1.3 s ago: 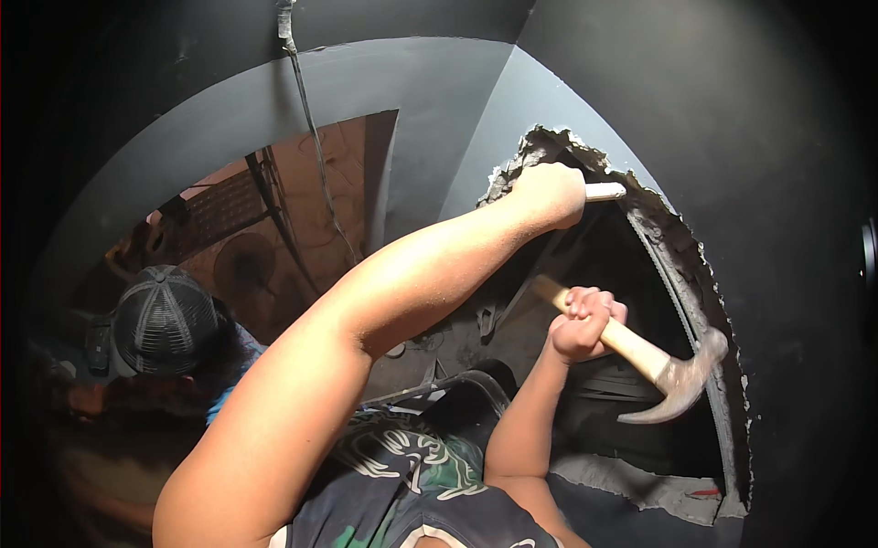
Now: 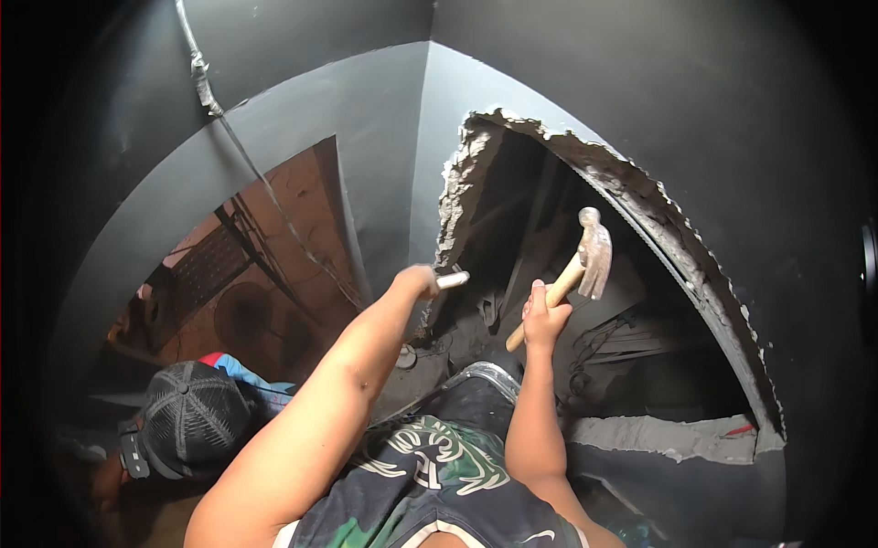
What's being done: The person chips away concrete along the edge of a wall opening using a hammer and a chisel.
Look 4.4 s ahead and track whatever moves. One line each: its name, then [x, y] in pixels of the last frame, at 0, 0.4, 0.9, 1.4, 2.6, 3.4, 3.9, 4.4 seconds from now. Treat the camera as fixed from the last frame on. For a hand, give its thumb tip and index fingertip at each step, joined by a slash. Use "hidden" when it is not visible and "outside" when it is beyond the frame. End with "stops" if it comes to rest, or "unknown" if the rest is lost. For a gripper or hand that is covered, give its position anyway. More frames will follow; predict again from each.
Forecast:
claw hammer with wooden handle: [565, 279] [565, 328] [602, 373] [548, 404] [539, 415] [442, 350] [381, 352] [384, 387]
white metal chisel: [442, 282] [461, 282] [575, 197] [525, 277] [441, 363] [456, 318] [419, 325] [407, 351]
left hand: [420, 294]/[418, 288] [448, 294]/[443, 284] [560, 203]/[556, 191] [512, 288]/[493, 282] [434, 375]/[426, 373] [469, 320]/[475, 330] [435, 331]/[433, 339] [419, 359]/[417, 367]
right hand: [528, 272]/[528, 286] [556, 351]/[570, 342] [582, 386]/[578, 384] [539, 414]/[537, 424] [526, 417]/[525, 420] [486, 526]/[472, 512] outside [479, 484]/[482, 479]

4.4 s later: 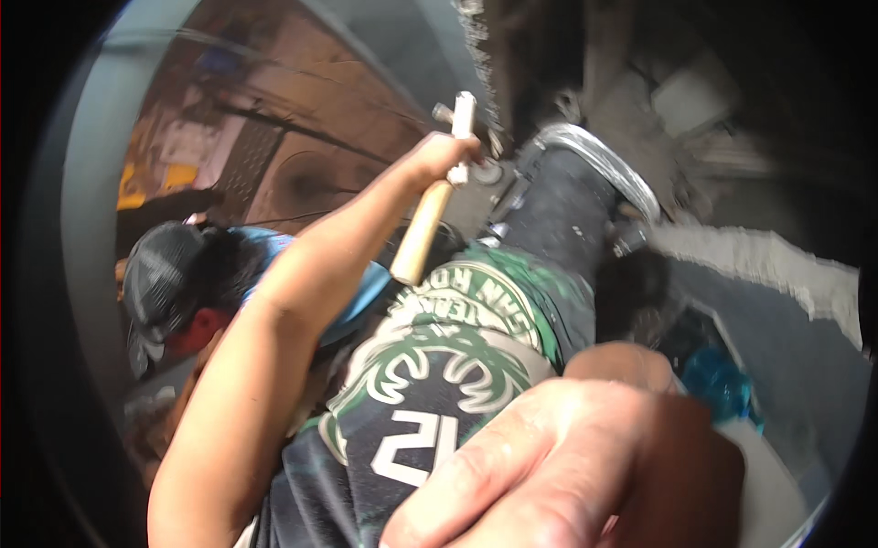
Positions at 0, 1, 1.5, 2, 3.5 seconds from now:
claw hammer with wooden handle: [439, 192] [442, 226] [443, 244] [435, 247] [468, 344]
white metal chisel: [461, 137] [442, 217] [453, 246] [444, 246] [482, 309]
left hand: [479, 143]/[482, 157] [452, 225]/[444, 231] [460, 259]/[444, 255] [450, 250]/[436, 253] [488, 311]/[475, 310]
right hand: [539, 352]/[556, 332] [498, 178]/[510, 169] [466, 184]/[478, 167] [430, 291]/[396, 306] [426, 244]/[398, 249]

